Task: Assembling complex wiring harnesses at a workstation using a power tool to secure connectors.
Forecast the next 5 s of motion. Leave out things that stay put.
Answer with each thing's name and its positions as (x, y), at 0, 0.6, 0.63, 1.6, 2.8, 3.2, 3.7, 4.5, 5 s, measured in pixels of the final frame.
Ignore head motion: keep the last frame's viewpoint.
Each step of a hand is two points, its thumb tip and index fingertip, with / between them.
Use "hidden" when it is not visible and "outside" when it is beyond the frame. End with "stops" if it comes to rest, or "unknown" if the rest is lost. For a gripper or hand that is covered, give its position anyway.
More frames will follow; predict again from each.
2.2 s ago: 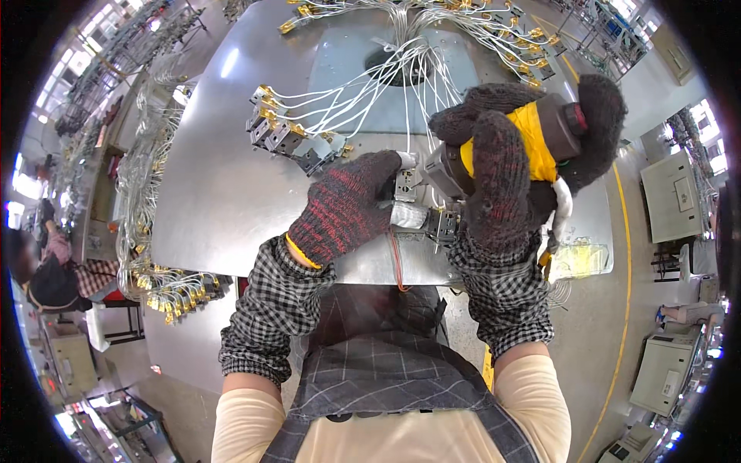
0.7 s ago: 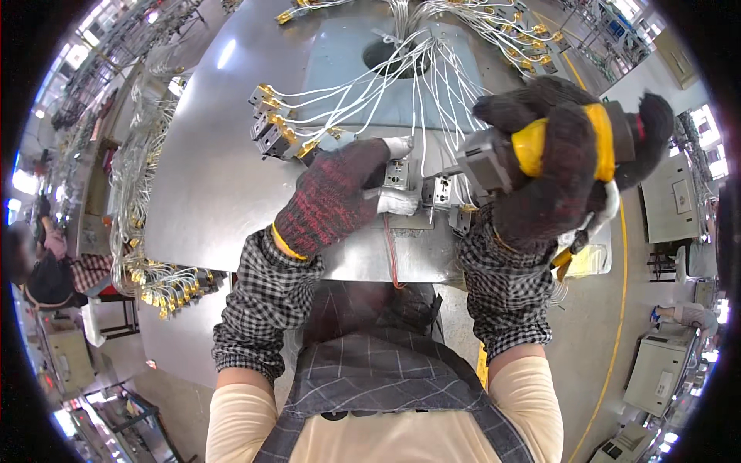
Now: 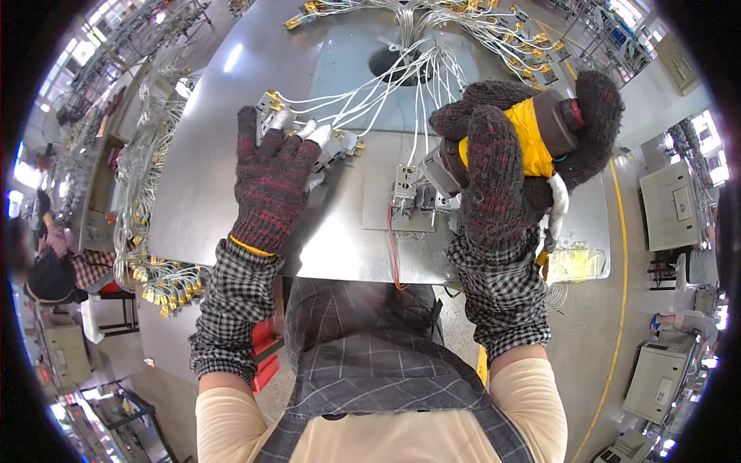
power screwdriver wrapped in yellow tape: (513, 141) (510, 144) (511, 144) (506, 152) (507, 153) (518, 135) (529, 144) (521, 149) (512, 158)
bundle of white wires with metal connectors: (388, 104) (398, 97) (399, 97) (382, 105) (393, 111) (396, 108) (409, 108) stops
left hand: (311, 172)/(320, 128) (377, 134)/(334, 70) (376, 131)/(331, 68) (274, 117)/(256, 74) (364, 216)/(370, 160) (383, 232)/(383, 164) (408, 213)/(397, 159) (398, 213)/(396, 165) (424, 221)/(402, 167)
right hand: (525, 120)/(586, 83) (499, 108)/(591, 81) (501, 110)/(591, 81) (537, 125)/(584, 78) (531, 122)/(564, 68) (519, 112)/(546, 65) (521, 121)/(609, 92) (484, 141)/(527, 89) (514, 143)/(616, 108)

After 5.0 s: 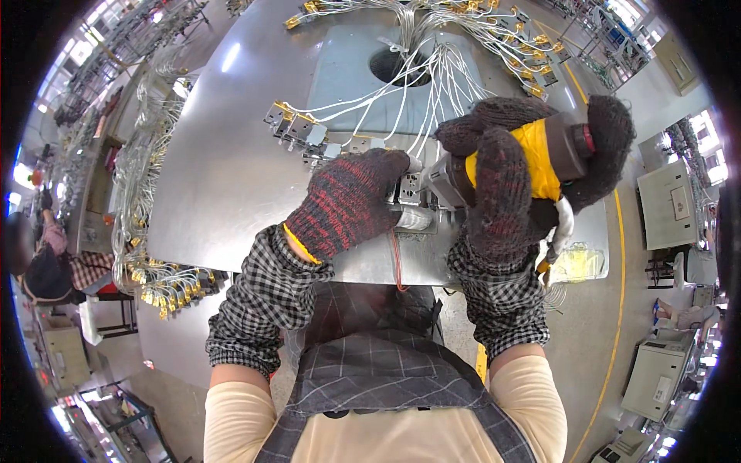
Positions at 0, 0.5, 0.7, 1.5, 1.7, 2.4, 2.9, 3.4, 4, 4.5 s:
power screwdriver wrapped in yellow tape: (516, 162) (514, 160) (562, 155) (515, 156) (511, 155) (514, 157) (533, 151) (515, 157) (510, 150) (505, 158)
bundle of white wires with metal connectors: (411, 110) (412, 108) (423, 111) (415, 106) (410, 106) (414, 106) (422, 109) (424, 107) (424, 100) (434, 103)
left hand: (425, 222)/(402, 168) (394, 225)/(389, 165) (431, 213)/(428, 150) (329, 147)/(321, 93) (312, 152)/(309, 103) (381, 207)/(374, 153) (408, 214)/(401, 164) (422, 220)/(406, 167) (412, 196)/(410, 151) (400, 166)/(379, 126)
right hand: (519, 148)/(618, 114) (516, 133)/(587, 102) (590, 133)/(635, 112) (543, 132)/(562, 97) (546, 133)/(553, 96) (559, 147)/(527, 109) (556, 128)/(605, 85) (501, 158)/(599, 89) (503, 113)/(569, 81) (489, 123)/(572, 89)

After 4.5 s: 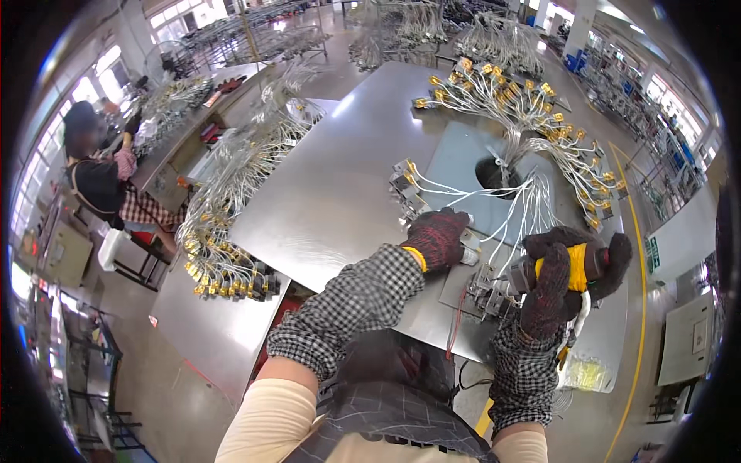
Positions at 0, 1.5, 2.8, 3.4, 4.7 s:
power screwdriver wrapped in yellow tape: (560, 269) (586, 269) (559, 272) (561, 275) (565, 258)
left hand: (474, 258)/(467, 219) (467, 304)/(469, 255) (476, 305)/(482, 259) (432, 270)/(438, 244) (487, 309)/(482, 266)
right hand: (558, 242)/(616, 226) (606, 258)/(658, 236) (559, 249)/(609, 236) (549, 252)/(612, 230) (553, 236)/(617, 219)

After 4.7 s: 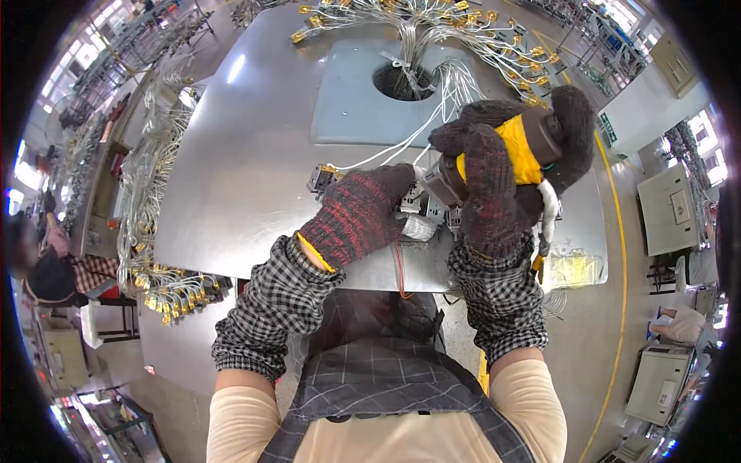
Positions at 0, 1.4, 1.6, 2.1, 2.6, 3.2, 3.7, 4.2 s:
power screwdriver wrapped in yellow tape: (502, 154) (550, 156) (544, 155) (520, 157) (506, 165) (503, 164) (552, 152) (511, 160)
bundle of white wires with metal connectors: (446, 116) (463, 130) (464, 120) (465, 114) (458, 109) (456, 104) (470, 121) (471, 98)
left hand: (431, 234)/(411, 185) (420, 220)/(420, 172) (417, 227)/(408, 174) (410, 227)/(395, 177) (421, 227)/(405, 178) (413, 238)/(404, 171) (411, 215)/(415, 162) (422, 229)/(406, 177)
right hand: (476, 128)/(564, 89) (568, 139)/(620, 108) (576, 151)/(622, 111) (518, 135)/(595, 94) (549, 147)/(558, 82) (489, 132)/(585, 91) (558, 129)/(614, 102) (491, 136)/(577, 96)

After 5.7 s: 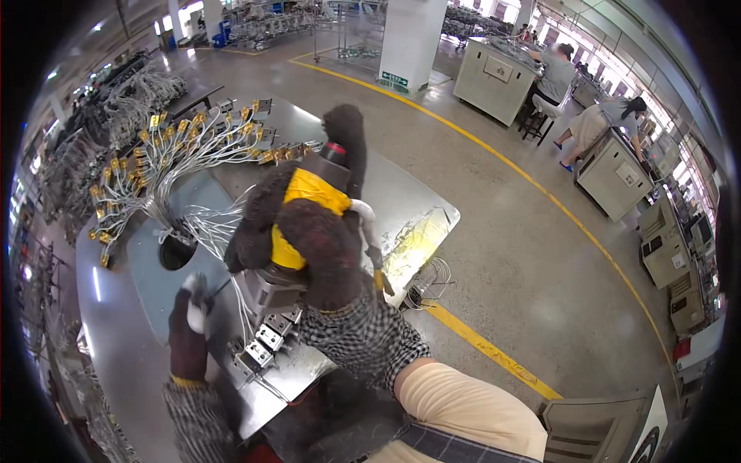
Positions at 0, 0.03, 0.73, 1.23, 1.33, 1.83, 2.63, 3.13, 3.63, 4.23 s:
power screwdriver wrapped in yellow tape: (303, 220) (315, 217) (420, 230) (480, 261) (444, 256) (311, 208) (325, 205) (268, 256) (268, 253) (283, 256)
bundle of white wires with metal connectors: (226, 243) (226, 243) (262, 246) (245, 346) (196, 417) outside outside stops
bundle of white wires with metal connectors: (130, 197) (130, 197) (130, 197) (130, 197) (130, 197) (130, 197) (130, 197) (131, 183) (116, 272) (143, 307)
left hand: (202, 294)/(209, 276) (192, 279)/(205, 263) (167, 216)/(189, 213) (112, 305)/(146, 271) (72, 410)/(82, 373) unknown
right hand: (297, 212)/(274, 185) (310, 210)/(284, 177) (488, 215)/(459, 147) (527, 230)/(516, 177) (494, 211)/(475, 155) (301, 181)/(301, 178) (328, 155)/(297, 173) (257, 229)/(246, 220) (252, 230)/(260, 200) (266, 231)/(264, 204)

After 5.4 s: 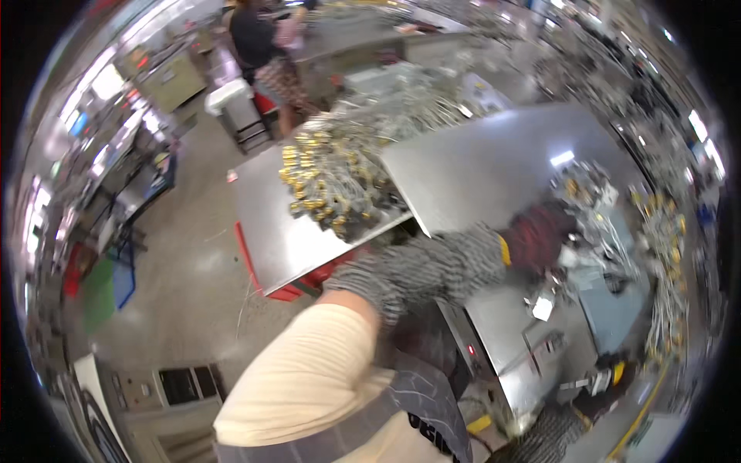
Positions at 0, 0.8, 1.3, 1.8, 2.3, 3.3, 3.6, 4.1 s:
power screwdriver wrapped in yellow tape: (609, 376) (647, 379) (637, 374) (632, 369) (628, 366) (633, 378) (625, 370) (627, 366)
left hand: (569, 261)/(579, 232) (534, 310)/(571, 306) (548, 348)/(575, 313) (547, 358)/(568, 326) (515, 309)/(524, 308) (541, 344)/(564, 320) (545, 349)/(567, 317) (527, 274)/(551, 274)
right hand: (631, 369)/(626, 355) (666, 382)/(685, 371) (656, 370)/(677, 374) (639, 356)/(674, 373) (640, 346)/(676, 362) (645, 369)/(673, 394) (638, 357)/(670, 368) (640, 364)/(667, 358)

